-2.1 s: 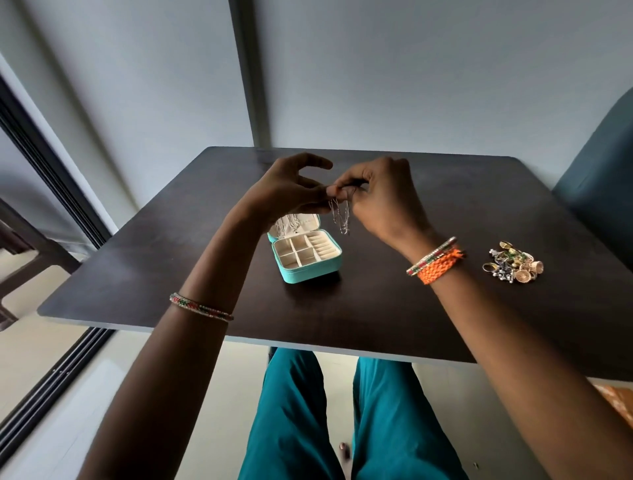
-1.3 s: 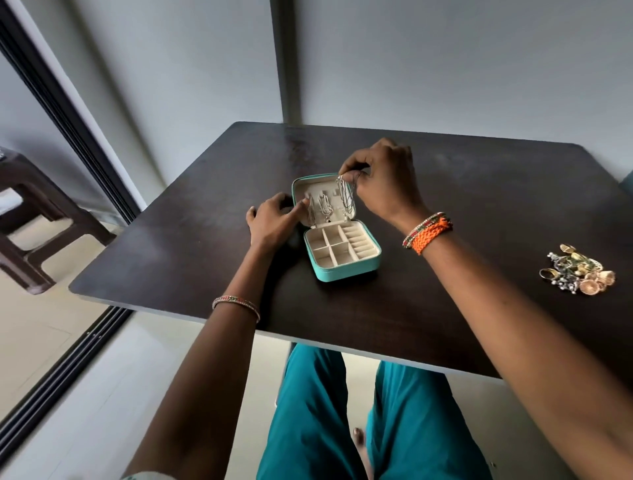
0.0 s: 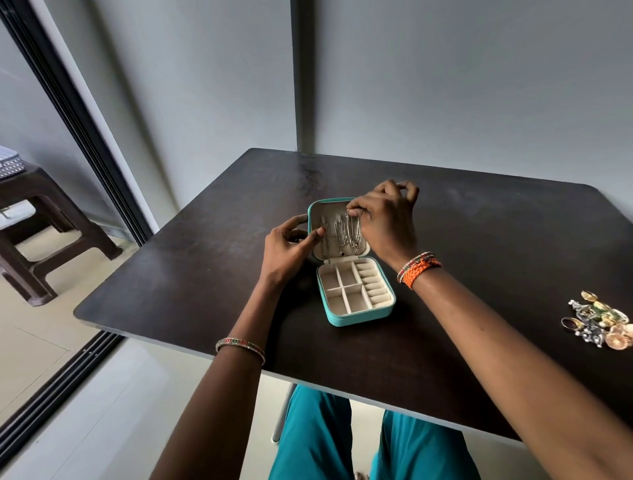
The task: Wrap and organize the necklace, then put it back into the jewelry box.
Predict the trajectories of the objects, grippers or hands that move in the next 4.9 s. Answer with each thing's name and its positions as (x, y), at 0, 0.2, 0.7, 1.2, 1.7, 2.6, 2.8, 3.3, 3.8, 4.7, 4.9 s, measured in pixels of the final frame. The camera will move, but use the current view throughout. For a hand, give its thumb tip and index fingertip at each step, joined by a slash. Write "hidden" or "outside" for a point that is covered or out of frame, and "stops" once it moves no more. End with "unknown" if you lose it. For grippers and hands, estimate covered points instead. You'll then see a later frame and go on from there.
silver chain necklace: (353, 231) (351, 230) (350, 232) (351, 232) (349, 230) (356, 231) (356, 232) (359, 236) (358, 236) (395, 245) (395, 245)
left hand: (321, 229)/(314, 217) (321, 229)/(314, 217) (321, 229)/(314, 216) (321, 230)/(314, 214) (324, 230)/(320, 212) (325, 232)/(319, 215) (325, 230)/(318, 214) (325, 231)/(316, 216) (325, 232)/(316, 217) (325, 229)/(321, 213) (315, 224)/(326, 232)
right hand: (356, 211)/(350, 209) (353, 210)/(347, 208) (360, 213)/(355, 211) (368, 217)/(358, 216) (363, 213)/(359, 216) (374, 222)/(355, 214) (390, 246)/(364, 235) (386, 251)/(363, 241) (386, 247)/(366, 234) (373, 214)/(370, 205) (376, 218)/(369, 206)

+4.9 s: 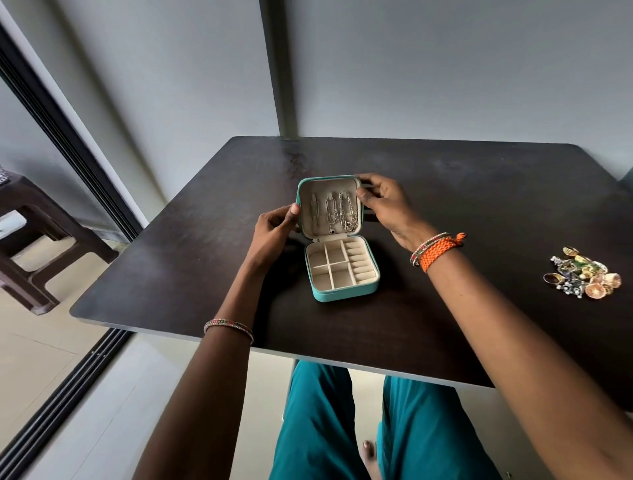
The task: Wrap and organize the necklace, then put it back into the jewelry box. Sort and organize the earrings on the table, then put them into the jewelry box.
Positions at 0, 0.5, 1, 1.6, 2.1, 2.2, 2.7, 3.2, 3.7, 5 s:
teal jewelry box: (337, 240) (353, 244) (366, 242) (363, 244) (367, 246) stops
gold ring: (571, 251) (571, 251) (571, 251) (571, 251) (571, 251) (571, 251) (571, 251) (571, 251) (569, 242) (391, 234)
left hand: (298, 204)/(310, 212) (325, 218)/(326, 225) (341, 215)/(337, 215) (339, 235)/(341, 220) (339, 242)/(341, 223) (340, 241)/(339, 223) (496, 252)/(511, 246) (529, 230)/(525, 232) (553, 225)/(546, 233) (338, 214)/(333, 210)
right hand: (358, 194)/(352, 183) (380, 198)/(373, 191) (395, 203)/(393, 197) (381, 240)/(384, 225) (389, 243)/(416, 214) (389, 243)/(413, 215) (570, 258)/(547, 247) (579, 242)/(577, 250) (568, 241)/(573, 243) (393, 235)/(393, 238)

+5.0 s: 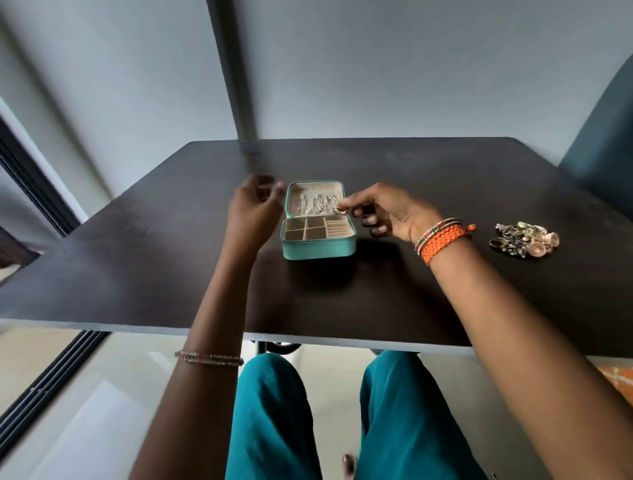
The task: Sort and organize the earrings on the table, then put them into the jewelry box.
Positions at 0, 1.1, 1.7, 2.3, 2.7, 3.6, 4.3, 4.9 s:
gold ring: (340, 209) (335, 224) stops
gold ring: (497, 242) (497, 242) (497, 242) (497, 242) (497, 242) (491, 245) (495, 221) (417, 163)
left hand: (283, 189)/(281, 188) (285, 218)/(289, 206) (285, 218)/(289, 205) (284, 212)/(290, 197) (428, 197)/(444, 196) (486, 241)/(487, 241) (506, 222)/(502, 224) (390, 167)/(405, 165)
right hand: (341, 209)/(341, 212) (338, 219)/(339, 214) (349, 214)/(333, 225) (354, 200)/(337, 211) (504, 197)/(483, 202) (521, 229)/(505, 226) (495, 225)/(498, 215) (421, 168)/(420, 166)

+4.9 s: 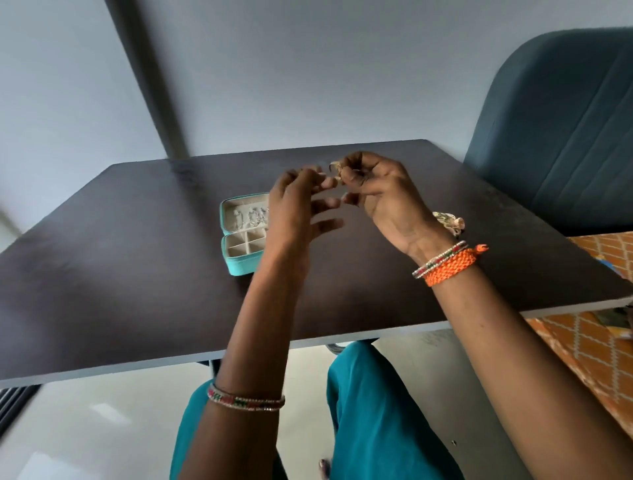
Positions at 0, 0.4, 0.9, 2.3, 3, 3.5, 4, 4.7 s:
teal jewelry box: (245, 236) (245, 236) (263, 235) (264, 234) (264, 234) (253, 234) stops
gold ring: (335, 169) (279, 210) (279, 232) stops
rose-gold bell earrings: (454, 224) (454, 224) (454, 224) (454, 224) (454, 224) (454, 224) (452, 229) (460, 235)
left hand: (313, 175)/(325, 172) (222, 217)/(215, 211) (233, 238)/(223, 210) (235, 240)/(228, 214) (238, 240)/(229, 216) (309, 221)/(322, 208) (412, 224)/(404, 214) (414, 236)/(415, 226)
right hand: (339, 174)/(337, 172) (282, 208)/(286, 209) (275, 223)/(280, 234) (280, 236)/(290, 235) (282, 238)/(291, 237) (333, 212)/(343, 216) (458, 219)/(449, 216) (474, 223)/(455, 223)

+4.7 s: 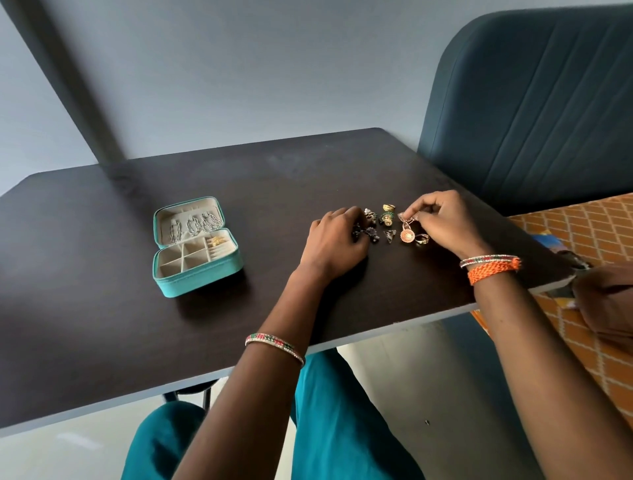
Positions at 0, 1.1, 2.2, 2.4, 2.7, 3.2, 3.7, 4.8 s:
gold ring: hidden (301, 205) (227, 248) (227, 247) (224, 251) (223, 252) (222, 252) (230, 247)
left hand: (363, 234)/(365, 223) (287, 195)/(299, 208) (149, 277)/(161, 256) (148, 276)/(161, 255) (149, 275)/(159, 254) (148, 276)/(157, 254) (148, 275)/(157, 255) (361, 229)/(353, 215)
right hand: (423, 214)/(404, 215) (300, 204)/(295, 207) (228, 249)/(223, 253) (225, 249)/(226, 251) (219, 254)/(226, 249) (221, 252)/(232, 244) (217, 254)/(230, 246) (425, 226)/(420, 226)

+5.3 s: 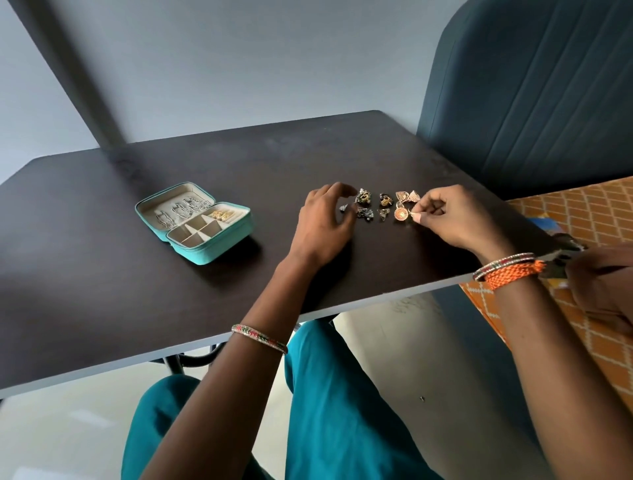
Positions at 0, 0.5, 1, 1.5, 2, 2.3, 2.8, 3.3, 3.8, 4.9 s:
gold ring: (415, 216) (346, 205) (241, 194) (229, 219) (231, 230) (233, 234) (231, 237) (232, 239) (233, 238) (225, 233)
left hand: (353, 204)/(354, 194) (332, 193)/(349, 208) (178, 199)/(202, 196) (193, 254)/(169, 223) (188, 256)/(175, 225) (187, 257)/(176, 226) (189, 255)/(179, 228) (189, 255)/(182, 229) (186, 254)/(177, 227) (316, 201)/(330, 190)
right hand: (414, 216)/(412, 214) (331, 199)/(331, 206) (253, 195)/(242, 200) (237, 216)/(232, 222) (236, 227)/(233, 233) (230, 229)/(237, 238) (233, 235)/(235, 233) (237, 237)/(242, 230) (238, 239)/(241, 230) (378, 197)/(377, 196)

